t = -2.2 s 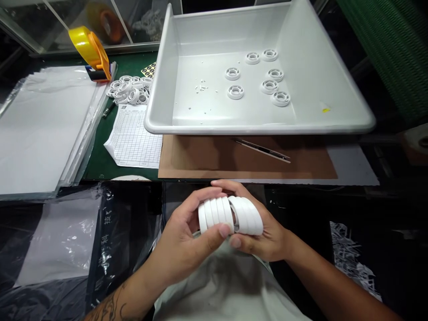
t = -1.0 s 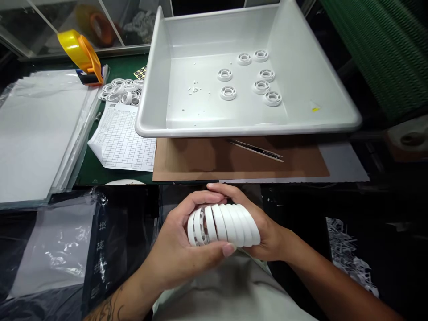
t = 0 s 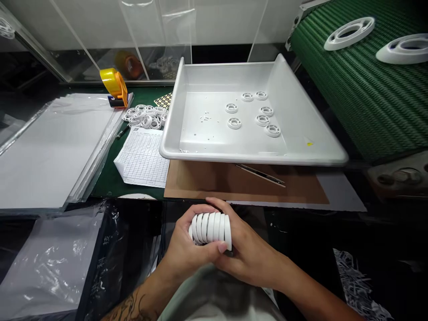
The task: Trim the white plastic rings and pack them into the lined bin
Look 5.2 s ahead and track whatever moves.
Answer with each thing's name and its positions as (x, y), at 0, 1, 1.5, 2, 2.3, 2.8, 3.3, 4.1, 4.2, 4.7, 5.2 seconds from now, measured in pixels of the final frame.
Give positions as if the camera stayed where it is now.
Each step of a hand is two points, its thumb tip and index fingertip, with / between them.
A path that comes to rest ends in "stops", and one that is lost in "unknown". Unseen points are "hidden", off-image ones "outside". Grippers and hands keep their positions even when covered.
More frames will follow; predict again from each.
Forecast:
stack of white plastic rings: (211, 229) (218, 236) (211, 231) (199, 222) (189, 208) (184, 212) (200, 225) (207, 232) (207, 232) (201, 234) (207, 234)
right hand: (213, 252)/(201, 210) (232, 258)/(231, 252) unknown

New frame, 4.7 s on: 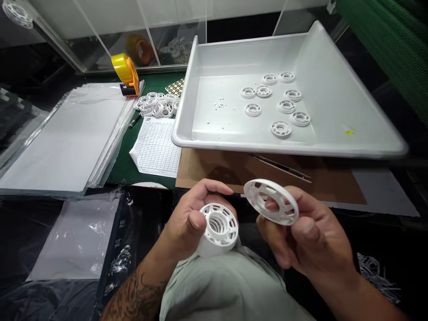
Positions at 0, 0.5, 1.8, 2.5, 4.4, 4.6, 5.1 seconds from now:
stack of white plastic rings: (217, 228) (223, 229) (212, 230) (231, 224) (277, 236) (278, 245) (240, 267)
left hand: (193, 211)/(229, 195) (206, 216)/(234, 194) (179, 188)/(227, 188) (208, 194)/(234, 195) (171, 177)/(226, 181) (181, 183)/(230, 183) (200, 169)/(229, 190)
right hand: (301, 220)/(267, 212) (228, 254)/(227, 251) (281, 226)/(266, 217) (228, 251)/(236, 255) (223, 258)/(236, 240) (221, 251)/(235, 227) (231, 236)/(218, 235)

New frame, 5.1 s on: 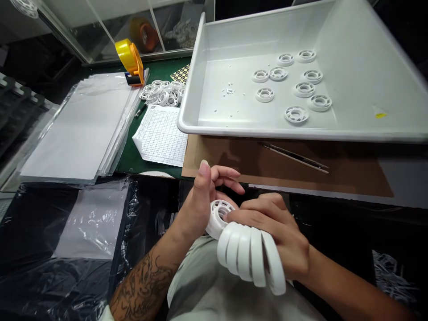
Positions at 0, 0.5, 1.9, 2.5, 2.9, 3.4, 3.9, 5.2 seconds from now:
stack of white plastic rings: (249, 253) (280, 243) (314, 230) (309, 210) (264, 222) (301, 218) (240, 213) (233, 219)
left hand: (208, 152)/(237, 177) (230, 206)/(237, 187) (228, 256)/(237, 191) (245, 271)/(222, 189) (223, 258)/(224, 179) (223, 262)/(220, 179) (241, 253)/(229, 180) (258, 242)/(235, 193)

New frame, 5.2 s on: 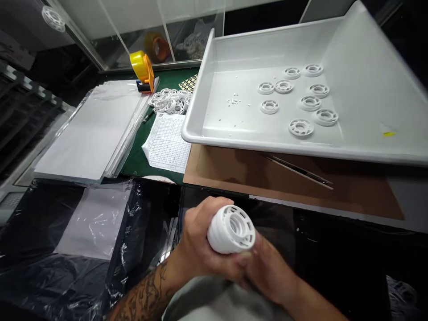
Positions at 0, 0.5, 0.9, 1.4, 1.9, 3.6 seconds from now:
stack of white plastic rings: (231, 230) (233, 223) (241, 233) (226, 229) (226, 232) (101, 215)
single white plastic ring: hidden (242, 224) (277, 198) (277, 198) (310, 202) hidden
left hand: (254, 257)/(234, 204) (248, 257)/(226, 188) (265, 262)/(261, 231) (238, 222)/(233, 220) (240, 243)/(233, 216) (79, 216)/(114, 202)
right hand: (257, 227)/(228, 238) (243, 213)/(211, 214) unknown

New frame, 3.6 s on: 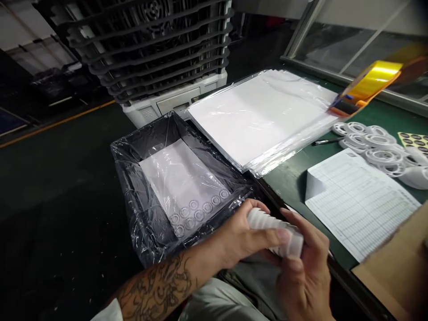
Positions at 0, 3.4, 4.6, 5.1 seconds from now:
stack of white plastic rings: (274, 232) (201, 178) (195, 188) (184, 192)
left hand: (304, 243)/(269, 215) (203, 180)/(200, 174) (197, 188)/(195, 184) (189, 189)/(187, 189)

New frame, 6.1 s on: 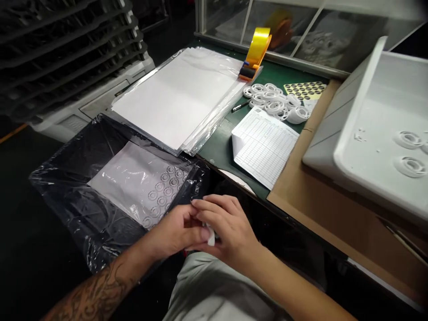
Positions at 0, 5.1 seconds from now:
right hand: (183, 238)/(191, 214) outside

